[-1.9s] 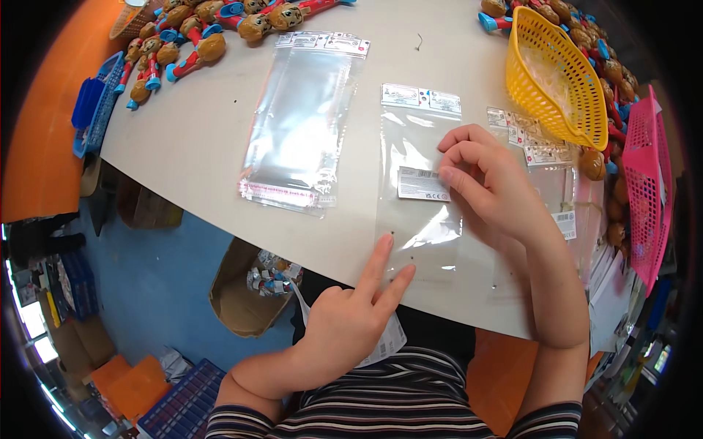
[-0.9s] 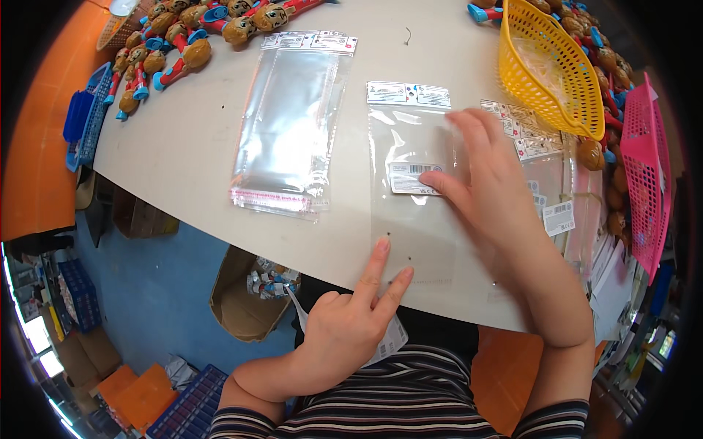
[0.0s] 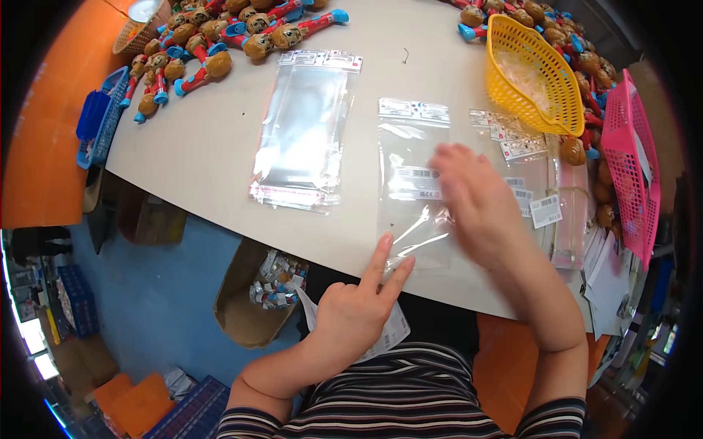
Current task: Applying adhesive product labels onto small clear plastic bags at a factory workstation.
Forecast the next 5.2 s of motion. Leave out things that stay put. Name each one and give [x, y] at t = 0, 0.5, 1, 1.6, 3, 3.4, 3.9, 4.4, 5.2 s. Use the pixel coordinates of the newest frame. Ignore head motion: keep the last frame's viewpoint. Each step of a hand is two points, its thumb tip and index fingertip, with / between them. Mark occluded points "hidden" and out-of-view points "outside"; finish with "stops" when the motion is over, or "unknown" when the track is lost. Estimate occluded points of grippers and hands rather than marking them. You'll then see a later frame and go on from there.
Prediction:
clear plastic bag with printed header: [414, 187] [407, 186] [533, 197] [525, 202] stops
white barcode label: [415, 183] [410, 179] [536, 187] [533, 203] stops
sheet of adhesive labels: [387, 331] [378, 331] [352, 316] [413, 241] [407, 229] [405, 237] [407, 229] [356, 270] [315, 287]
white barcode label: hidden hidden hidden hidden [450, 243] [450, 243] [446, 236] [465, 101] [438, 177]
left hand: [375, 292]/[407, 262] [372, 291]/[377, 241] [304, 274]/[240, 218] [332, 256]/[267, 216] [396, 261]/[386, 221] [381, 247]/[382, 218] [387, 242]/[389, 214] [320, 302]/[322, 280] [408, 257]/[416, 230]
right hand: [433, 197]/[428, 161] [441, 163]/[449, 159] [554, 182]/[561, 170] [458, 280]/[463, 214] [432, 289]/[434, 281] [424, 286]/[432, 273] [424, 283]/[427, 277] [460, 210]/[470, 146] [458, 185]/[457, 169]

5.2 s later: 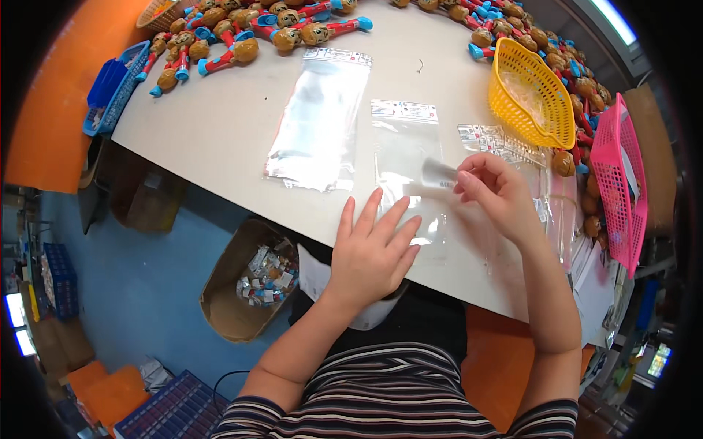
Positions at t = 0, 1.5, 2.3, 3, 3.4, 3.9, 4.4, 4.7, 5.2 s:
sheet of adhesive labels: [321, 283] [321, 283] [321, 283] [321, 283] [321, 283] [344, 261] [297, 268] [303, 269] [311, 269]
clear plastic bag with printed header: [410, 173] [399, 182] [399, 182] [394, 177] [407, 194] [522, 248] stops
white barcode label: [440, 175] [404, 184] [393, 186] [395, 177] [415, 171] hidden hidden hidden hidden
left hand: [408, 249]/[418, 222] [394, 268]/[397, 241] [403, 240]/[407, 206] [396, 243]/[394, 195] [380, 240]/[380, 208] [302, 259]/[303, 255] [198, 265]/[222, 251] [271, 311]/[306, 284] [312, 311]/[311, 279]
right hand: [459, 182]/[458, 170] [421, 182]/[429, 178] [415, 195]/[407, 157] [409, 170]/[425, 149] [442, 162]/[443, 159] [447, 251]/[452, 232] [341, 293]/[339, 278] [328, 277]/[323, 254] [369, 308]/[355, 293]

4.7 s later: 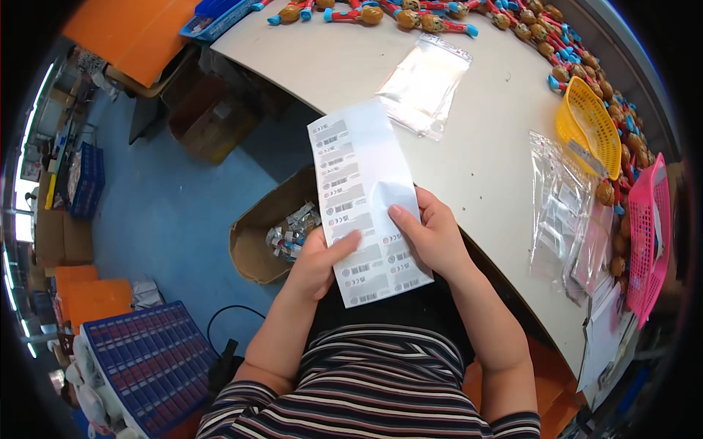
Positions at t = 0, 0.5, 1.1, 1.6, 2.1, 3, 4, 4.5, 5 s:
sheet of adhesive labels: [368, 203] [377, 204] [406, 219] [471, 275] [417, 201] [410, 216] [408, 209] [415, 206] [417, 204]
left hand: [331, 221]/[367, 216] [371, 235]/[376, 208] [389, 253]/[384, 222] [431, 275]/[448, 218] [378, 194]/[384, 185] [424, 249]/[426, 208] [428, 251]/[433, 225] [433, 249]/[436, 236] [433, 247]/[433, 230]
right hand: [393, 212]/[391, 196] [422, 251]/[419, 227] [441, 236]/[438, 201] [462, 254]/[462, 238] [465, 241]/[479, 195] [453, 260]/[461, 245] [451, 262]/[457, 250] [459, 267]/[457, 252] [451, 257]/[460, 247]

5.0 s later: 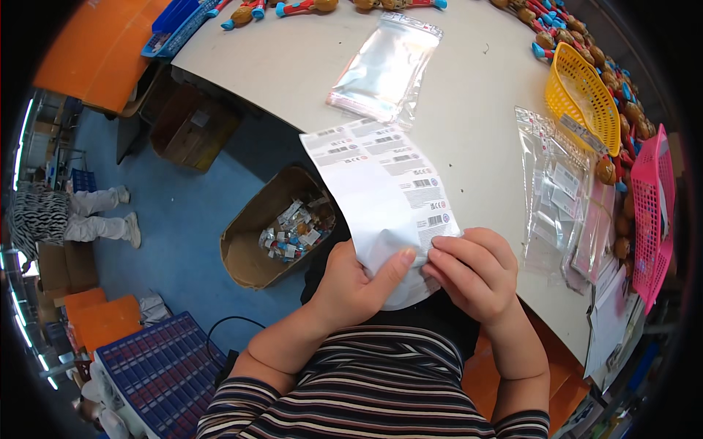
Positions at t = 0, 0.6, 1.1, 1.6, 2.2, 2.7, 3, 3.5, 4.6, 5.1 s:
sheet of adhesive labels: [387, 209] [385, 218] [394, 214] [437, 233] [428, 236] [428, 229] [422, 229] [413, 226] [417, 232] [418, 225]
white barcode label: hidden hidden hidden hidden hidden hidden hidden hidden [450, 293] [436, 288]
left hand: [407, 256]/[409, 234] [399, 254]/[404, 228] [399, 255]/[399, 228] [401, 261]/[397, 225] [397, 265]/[396, 231] [405, 259]/[403, 225] [405, 260]/[401, 229] [413, 250]/[412, 222] [411, 250]/[413, 224] [401, 248]/[401, 222]
right hand: [431, 262]/[438, 254] [431, 272]/[433, 268] [430, 278]/[431, 268] unknown

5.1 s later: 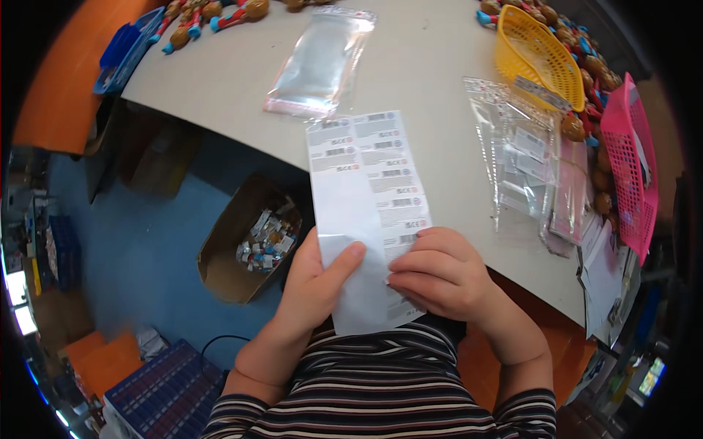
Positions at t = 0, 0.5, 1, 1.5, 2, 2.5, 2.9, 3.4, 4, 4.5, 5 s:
sheet of adhesive labels: [369, 219] [360, 218] [395, 211] [369, 209] [372, 217] stops
clear plastic bag with printed header: hidden hidden [320, 64] [323, 63] [491, 135] [422, 103] [422, 103] [434, 109] [435, 111] stops
white barcode label: [404, 280] [494, 307] [485, 237] [373, 227] [512, 152] [432, 113] [442, 147] [417, 102] [438, 111] stops
left hand: [358, 245]/[357, 218] [336, 237]/[340, 214] [290, 98]/[258, 83] [288, 60]/[282, 61] [409, 169]/[402, 143] [379, 146]/[380, 122] [428, 136]/[428, 126] [397, 98]/[395, 97] [424, 103]/[415, 92] [425, 102]/[410, 92] [422, 101]/[410, 97]
right hand: [403, 284]/[401, 276] [492, 292]/[500, 295] [499, 219]/[499, 212] [392, 259]/[380, 218] [521, 175]/[524, 136] [441, 163]/[446, 112] [462, 142]/[441, 113] [455, 131]/[456, 100] [455, 111]/[459, 124] [453, 113]/[457, 127] [454, 120]/[465, 120]

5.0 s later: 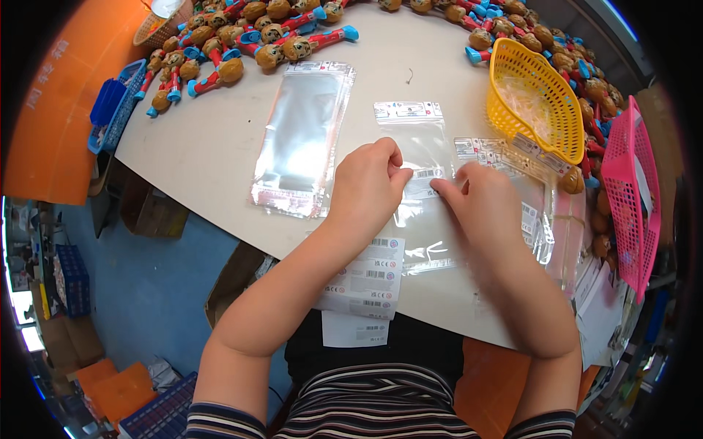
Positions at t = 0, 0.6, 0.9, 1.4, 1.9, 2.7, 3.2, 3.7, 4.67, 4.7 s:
sheet of adhesive labels: [361, 288] [361, 288] [361, 288] [350, 283] [390, 254] [392, 256] [385, 255] [398, 259] [397, 321] [397, 321]
clear plastic bag with printed header: [420, 189] [424, 174] [496, 215] [497, 222] stops
white barcode label: [422, 183] [429, 175] [499, 212] [498, 222] stops
white barcode label: hidden [373, 339] [373, 339] [379, 350] [412, 337] [416, 337] [417, 332] [428, 363] [399, 272] [398, 272]
left hand: [406, 172]/[393, 168] [395, 158]/[384, 161] [314, 237]/[297, 231] [325, 289]/[330, 272] [373, 308]/[374, 293] [387, 320]/[392, 299] [390, 321]/[396, 300] [377, 312]/[381, 297] [376, 262]/[374, 251] [380, 267]/[379, 256]
right hand: [440, 189]/[453, 185] [427, 235]/[437, 193] [472, 257]/[496, 225] [400, 291]/[410, 258] [398, 273]/[412, 225] [407, 334]/[405, 315] [410, 327]/[411, 325] [428, 366]/[440, 368] [424, 279]/[421, 266] [423, 279]/[421, 266]

